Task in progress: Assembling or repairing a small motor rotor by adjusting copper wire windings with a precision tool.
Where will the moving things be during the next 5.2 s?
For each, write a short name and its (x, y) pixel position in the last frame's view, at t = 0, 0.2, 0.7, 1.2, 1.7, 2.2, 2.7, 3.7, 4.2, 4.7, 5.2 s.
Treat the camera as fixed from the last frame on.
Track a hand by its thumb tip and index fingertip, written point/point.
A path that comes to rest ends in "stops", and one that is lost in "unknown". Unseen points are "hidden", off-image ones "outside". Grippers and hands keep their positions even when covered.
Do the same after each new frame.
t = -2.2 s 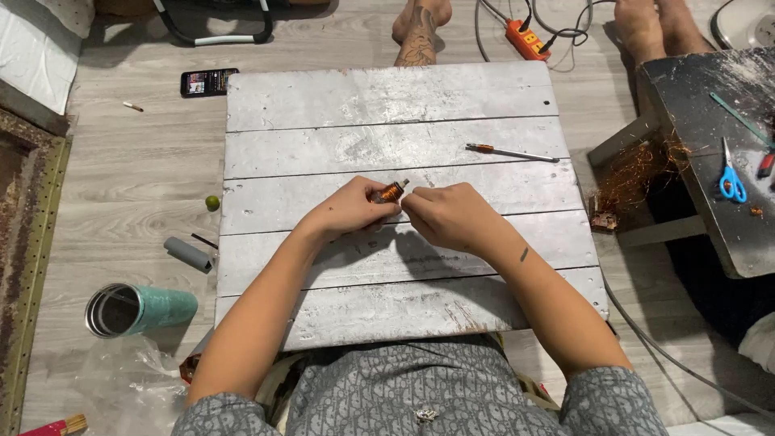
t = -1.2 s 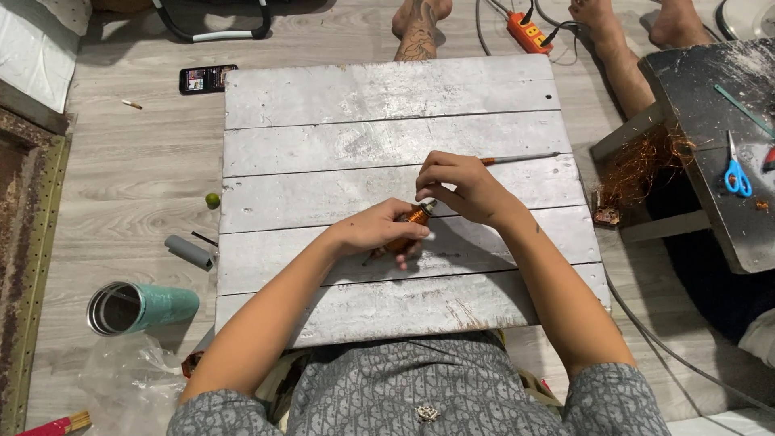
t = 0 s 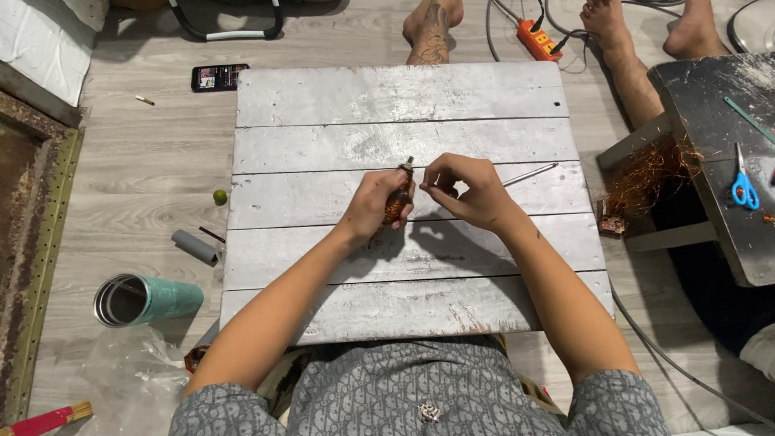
copper-wound motor rotor: (396, 202) (359, 177) (382, 249) (377, 206) (378, 222) (386, 209) (386, 189) (325, 160) (315, 147) (353, 159) (399, 215)
thin metal rod wrapped with copper wire: (513, 180) (513, 180) (513, 180) (513, 180) (513, 180) (513, 180) (513, 180) (442, 172) (488, 162) (481, 170) (481, 170)
left hand: (403, 169)/(412, 197) (355, 144)/(375, 166) (416, 239)/(399, 259) (399, 189)/(389, 215) (400, 207)/(399, 229) (408, 210)/(388, 235) (409, 187)/(391, 210) (315, 120)/(339, 145) (302, 109)/(324, 135) (379, 148)/(368, 171) (423, 222)/(402, 224)
right hand: (426, 182)/(426, 183) (432, 165)/(425, 162) (425, 180)/(418, 184) (425, 196)/(420, 194) (417, 199)/(426, 206) (413, 195)/(414, 194) (413, 183)/(412, 179) (417, 163)/(415, 151) (456, 136)/(455, 133) (428, 152)/(416, 124) (423, 201)/(420, 206)

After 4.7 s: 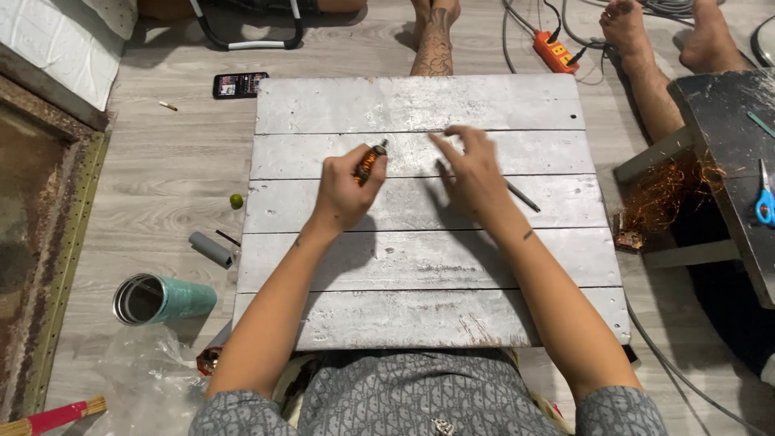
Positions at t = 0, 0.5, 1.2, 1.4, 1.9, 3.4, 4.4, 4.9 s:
copper-wound motor rotor: (364, 167) (409, 222) (395, 199) (392, 196) (385, 189) (399, 200) (403, 223) (401, 201)
left hand: (391, 157)/(379, 178) (433, 230)/(412, 231) (415, 199)/(392, 216) (412, 205)/(387, 215) (414, 187)/(387, 210) (422, 209)/(404, 224) (424, 231)/(411, 247) (424, 208)/(405, 226)
right hand: (439, 160)/(427, 132) (433, 209)/(430, 214) (429, 209)/(432, 205) (424, 212)/(427, 206) (422, 200)/(419, 206) (426, 195)/(427, 195) (429, 192)/(429, 193) (429, 199)/(430, 195)

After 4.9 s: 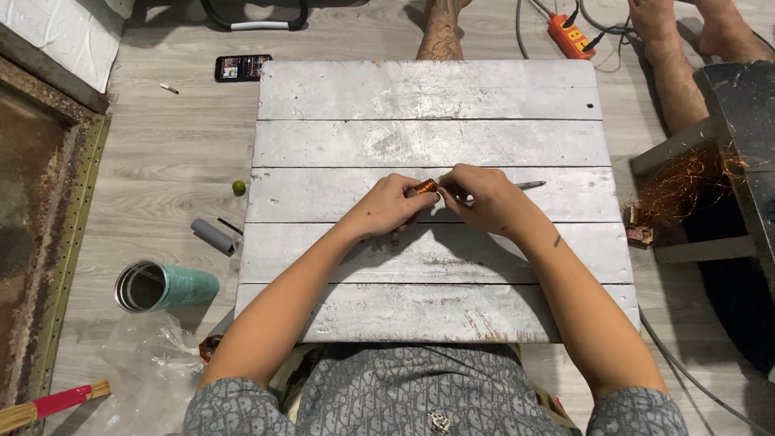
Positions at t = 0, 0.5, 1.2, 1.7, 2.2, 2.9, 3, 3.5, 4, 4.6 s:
copper-wound motor rotor: (414, 193) (414, 193) (418, 190) (409, 179) (403, 182) (418, 216) (417, 207) (399, 181) (388, 180) (361, 154)
thin metal rod wrapped with copper wire: (519, 187) (519, 187) (519, 187) (519, 187) (519, 187) (519, 187) (519, 187) (519, 187) (519, 187) (470, 193)
left hand: (438, 201)/(418, 218) (435, 200)/(417, 215) (430, 194)/(421, 184) (423, 186)/(410, 174) (428, 184)/(416, 189) (441, 224)/(415, 232) (432, 210)/(412, 216) (420, 191)/(398, 198) (412, 183)/(396, 201) (376, 138)/(373, 167)
right hand: (443, 191)/(444, 187) (447, 197)/(449, 191) (443, 170)/(444, 174) (434, 180)/(435, 182) (435, 185)/(435, 185) (439, 190)/(442, 186) (438, 190)/(444, 190) (429, 199)/(433, 196) (429, 205)/(430, 207) (453, 187)/(441, 171)

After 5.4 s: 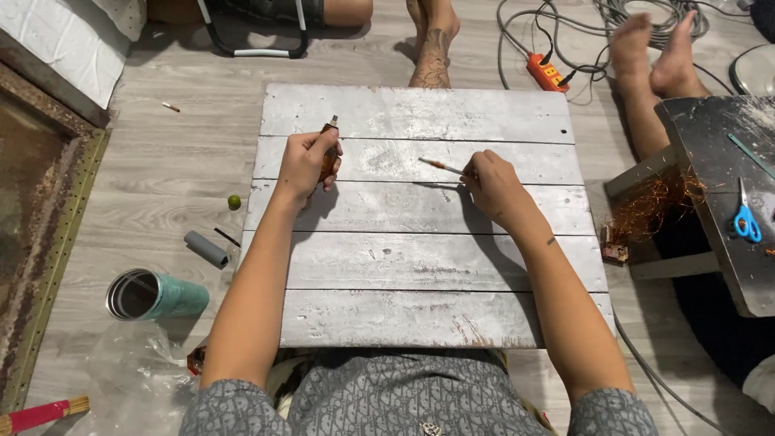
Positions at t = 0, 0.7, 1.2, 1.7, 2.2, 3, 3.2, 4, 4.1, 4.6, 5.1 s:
copper-wound motor rotor: (327, 157) (291, 147) (248, 145) (242, 138) (374, 161) (414, 220) (409, 210) (399, 208) (402, 224) (413, 208) (413, 228)
thin metal rod wrapped with copper wire: (466, 173) (521, 151) (534, 149) (540, 155) (569, 171) stops
left hand: (336, 130)/(340, 155) (290, 113)/(302, 136) (230, 109)/(250, 125) (225, 99)/(246, 120) (398, 154)/(390, 180) (431, 229)/(402, 240) (428, 224)/(401, 232) (419, 225)/(404, 230) (419, 246)/(409, 249) (431, 223)/(413, 230) (429, 248)/(412, 251)
right hand: (466, 178)/(469, 172) (527, 155)/(524, 151) (526, 149)/(526, 148) (544, 157)/(541, 152) (443, 181)/(456, 135) (443, 204)/(431, 201) (444, 209)/(428, 203) (434, 209)/(433, 222) (433, 213)/(430, 218) (444, 220)/(452, 224) (449, 203)/(431, 202)

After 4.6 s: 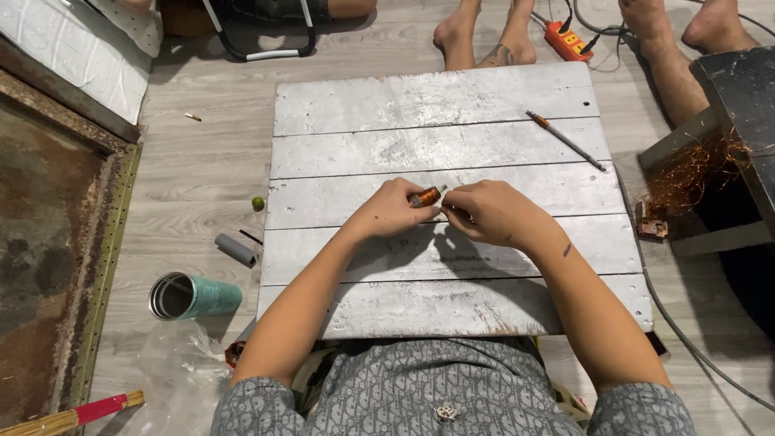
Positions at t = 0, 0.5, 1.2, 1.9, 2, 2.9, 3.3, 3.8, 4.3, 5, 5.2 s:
copper-wound motor rotor: (417, 200) (416, 220) (409, 193) (422, 225) (428, 224) (404, 217) (411, 213) (405, 214) (407, 213) (421, 196) (425, 194)
left hand: (435, 213)/(418, 222) (434, 239)/(418, 244) (431, 187)/(421, 204) (438, 240)/(417, 247) (442, 238)/(418, 242) (432, 199)/(429, 203) (418, 269)/(427, 247) (403, 239)/(405, 228) (431, 269)/(426, 262) (439, 200)/(442, 192) (437, 195)/(443, 205)
right hand: (448, 210)/(457, 213) (453, 192)/(434, 192) (444, 182)/(427, 175) (442, 202)/(431, 196) (435, 209)/(428, 204) (441, 193)/(433, 192) (446, 198)/(429, 184) (438, 198)/(423, 187) (442, 195)/(428, 187) (439, 189)/(443, 184) (443, 182)/(438, 174)

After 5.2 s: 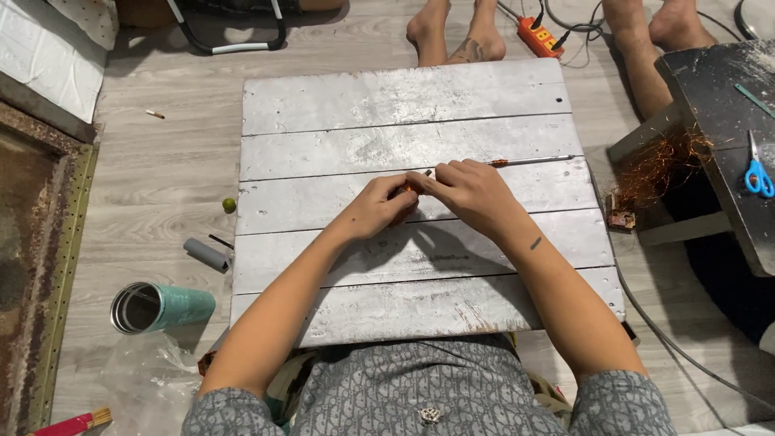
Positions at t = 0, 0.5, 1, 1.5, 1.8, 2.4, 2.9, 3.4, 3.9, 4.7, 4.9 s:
copper-wound motor rotor: (402, 194) (398, 187) (392, 188) (375, 184) (383, 184) (384, 187) (390, 203) (388, 188) (360, 179) (383, 198) (369, 193)
left hand: (415, 195)/(421, 204) (409, 181)/(409, 200) (410, 173)/(412, 193) (393, 167)/(393, 187) (403, 181)/(400, 191) (403, 182)/(403, 185) (415, 206)/(408, 203) (413, 202)/(403, 187) (366, 146)/(377, 174) (396, 213)/(400, 217) (393, 195)/(384, 205)
right hand: (421, 182)/(416, 173) (446, 159)/(446, 160) (477, 135)/(480, 133) (534, 113)/(538, 114) (479, 158)/(454, 133) (414, 199)/(396, 140) (419, 178)/(414, 174) (410, 189)/(402, 187) (411, 185)/(407, 203) (405, 204)/(412, 213) (401, 195)/(412, 207)

